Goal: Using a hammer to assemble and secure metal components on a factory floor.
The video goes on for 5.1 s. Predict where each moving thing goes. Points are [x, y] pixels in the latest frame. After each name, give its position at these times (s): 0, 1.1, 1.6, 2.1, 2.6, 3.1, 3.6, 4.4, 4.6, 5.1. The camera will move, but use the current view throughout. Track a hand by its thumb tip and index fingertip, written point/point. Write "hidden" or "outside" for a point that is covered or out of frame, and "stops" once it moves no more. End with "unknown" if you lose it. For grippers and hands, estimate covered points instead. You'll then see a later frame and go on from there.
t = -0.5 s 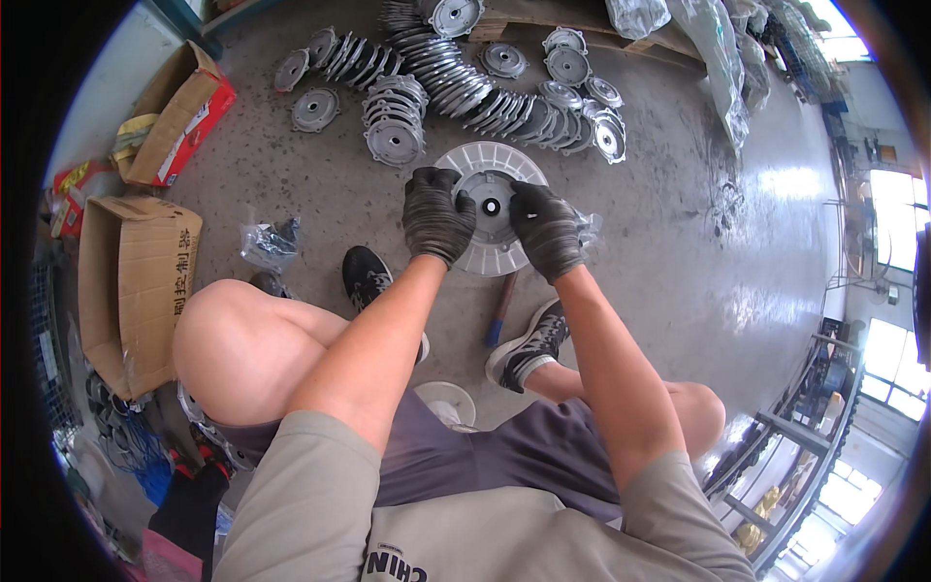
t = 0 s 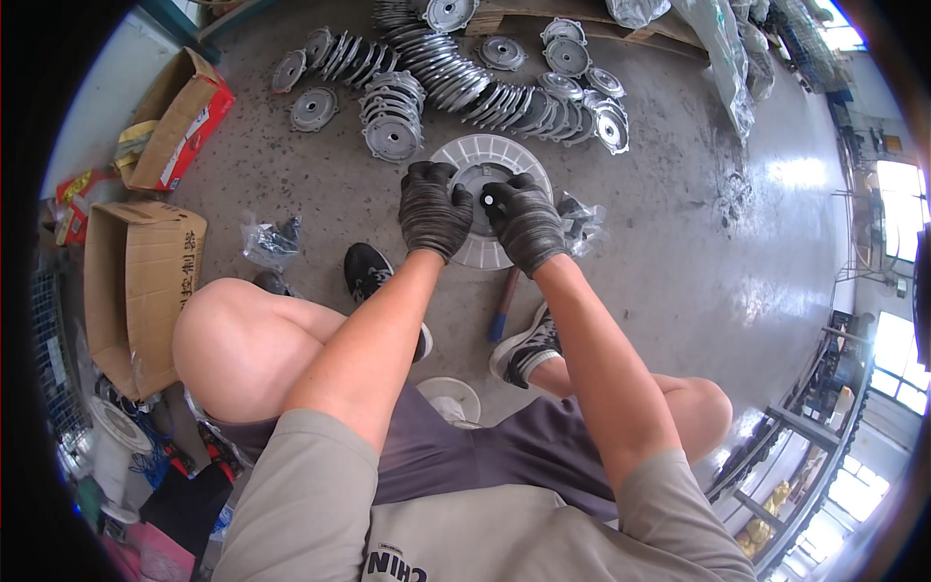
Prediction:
small black seal ring: [489, 201] [519, 191] [488, 198] [490, 200] [489, 199] [487, 199] [487, 201] [499, 197] stops
hammer with blue grip: [508, 294] [508, 294] [508, 294] [508, 294] [508, 294] [508, 294] [508, 294] [540, 279] [583, 238] [547, 251]
right hand: [492, 205]/[488, 187] [532, 197]/[526, 189] [489, 195]/[495, 188] [491, 201]/[494, 194] [491, 202]/[495, 195] [489, 200]/[496, 195] [492, 199]/[499, 190] [534, 252]/[548, 248] [579, 220]/[573, 228] [522, 256]/[536, 254]

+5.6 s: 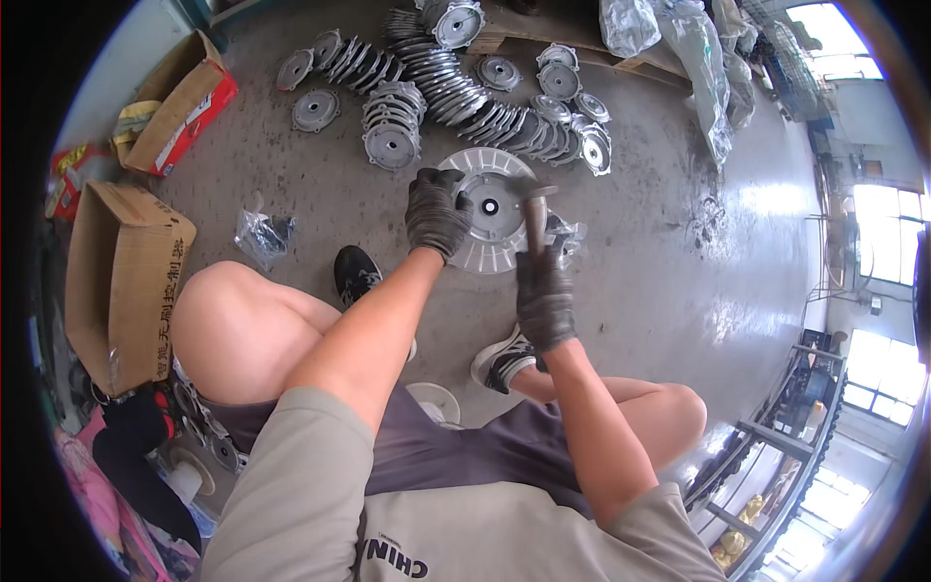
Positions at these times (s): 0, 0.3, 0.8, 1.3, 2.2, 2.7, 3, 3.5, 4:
round cast metal cover plate: [490, 207] [482, 211] [486, 208] [488, 206] [511, 284] [520, 287] [519, 293] [517, 298] [496, 282]
small black seal ring: [490, 207] [490, 207] [490, 207] [490, 207] [520, 265] [534, 266] [535, 273] [531, 280] [511, 264]
hammer with blue grip: [540, 262] [524, 266] [525, 261] [530, 256] [523, 190] [517, 199] [516, 195] [517, 197] [513, 191]
left hand: [461, 198]/[458, 176] [455, 196]/[452, 175] [455, 205]/[450, 181] [456, 200]/[449, 179] [507, 279]/[493, 241] [516, 281]/[502, 256] [517, 285]/[503, 258] [509, 281]/[497, 261] [488, 277]/[471, 253]
right hand: [519, 265]/[525, 245] [510, 260]/[522, 257] [511, 253]/[524, 254] [523, 250]/[529, 251] [508, 242]/[519, 208] [508, 250]/[521, 215] [516, 248]/[530, 214] [510, 253]/[521, 216] [505, 248]/[509, 210]

